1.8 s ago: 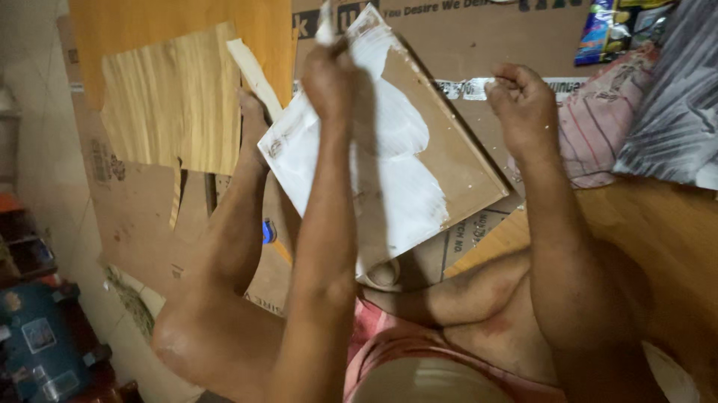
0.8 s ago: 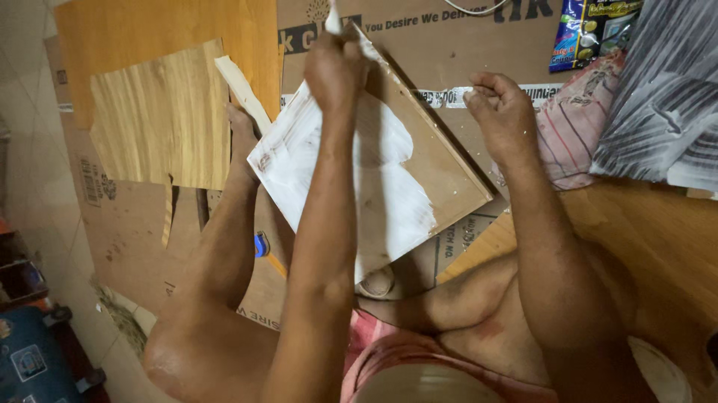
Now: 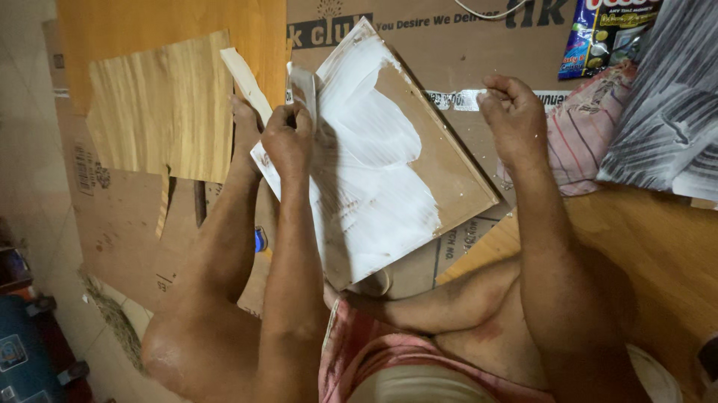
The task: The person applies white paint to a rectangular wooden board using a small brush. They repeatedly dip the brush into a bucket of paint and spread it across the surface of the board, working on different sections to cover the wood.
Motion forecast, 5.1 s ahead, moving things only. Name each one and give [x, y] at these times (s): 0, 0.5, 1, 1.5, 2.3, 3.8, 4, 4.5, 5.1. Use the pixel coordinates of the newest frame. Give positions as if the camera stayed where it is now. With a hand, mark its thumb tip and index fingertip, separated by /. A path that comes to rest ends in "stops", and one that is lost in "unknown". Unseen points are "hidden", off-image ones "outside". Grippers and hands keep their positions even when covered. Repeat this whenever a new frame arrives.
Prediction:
small flat paint spreader: [302, 88] [359, 27] [418, 63] [346, 28] [370, 45] [434, 136] [369, 71] [398, 89] [417, 106]
left hand: [301, 110]/[299, 109] [344, 55]/[346, 59] [392, 82]/[404, 71] [326, 54]/[328, 37] [347, 40]/[348, 41] [402, 152]/[414, 149] [344, 95]/[350, 80] [369, 117]/[376, 102] [387, 131]/[395, 123]
right hand: [481, 99]/[486, 84] [481, 101]/[488, 84] [483, 97]/[490, 80] [484, 96]/[491, 79] [484, 93]/[492, 76] [487, 93]/[496, 76] [485, 94]/[494, 77] [488, 92]/[497, 75] [492, 93]/[502, 76]

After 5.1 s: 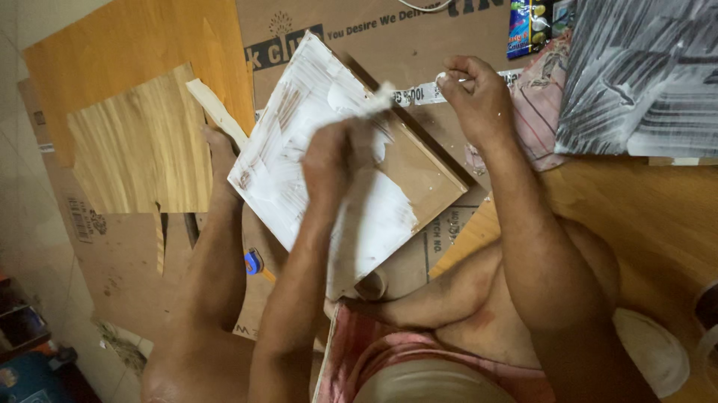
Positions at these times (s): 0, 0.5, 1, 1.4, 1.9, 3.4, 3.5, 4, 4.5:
small flat paint spreader: [371, 107] [380, 126] [456, 199] [324, 71] [355, 151] [433, 161] [456, 185] [387, 120] [423, 182]
left hand: [348, 137]/[353, 128] [347, 147]/[361, 140] [431, 200]/[436, 201] [298, 95]/[303, 79] [337, 152]/[341, 138] [413, 178]/[423, 173] [434, 200]/[439, 196] [365, 146]/[369, 134] [414, 203]/[419, 189]
right hand: [443, 83]/[450, 64] [449, 78]/[457, 61] [458, 72]/[463, 56] [460, 73]/[467, 56] [461, 75]/[468, 58] [465, 70]/[470, 64] [467, 67]/[471, 69] [480, 59]/[486, 73] [479, 58]/[485, 75]

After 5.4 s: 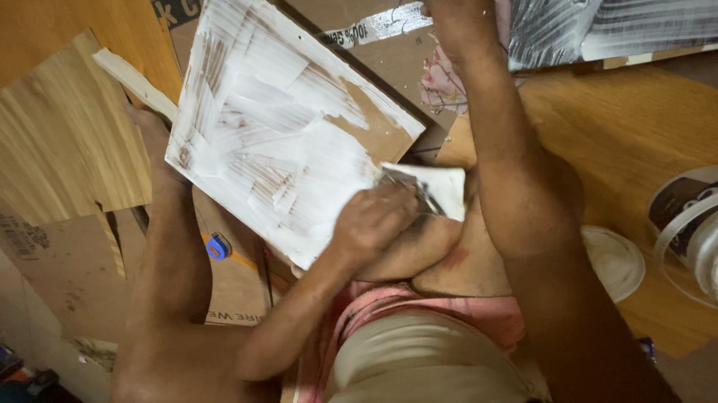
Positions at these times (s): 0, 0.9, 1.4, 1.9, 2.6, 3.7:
small flat paint spreader: [426, 190] [397, 170] [309, 142] [384, 156] [419, 147] outside
white paint bucket with handle: [689, 226] [689, 226] [689, 226] [689, 226] [689, 226] outside
left hand: [402, 209]/[408, 200] [378, 212]/[385, 196] [301, 180]/[299, 166] [356, 193]/[363, 178] [398, 162]/[397, 141] outside

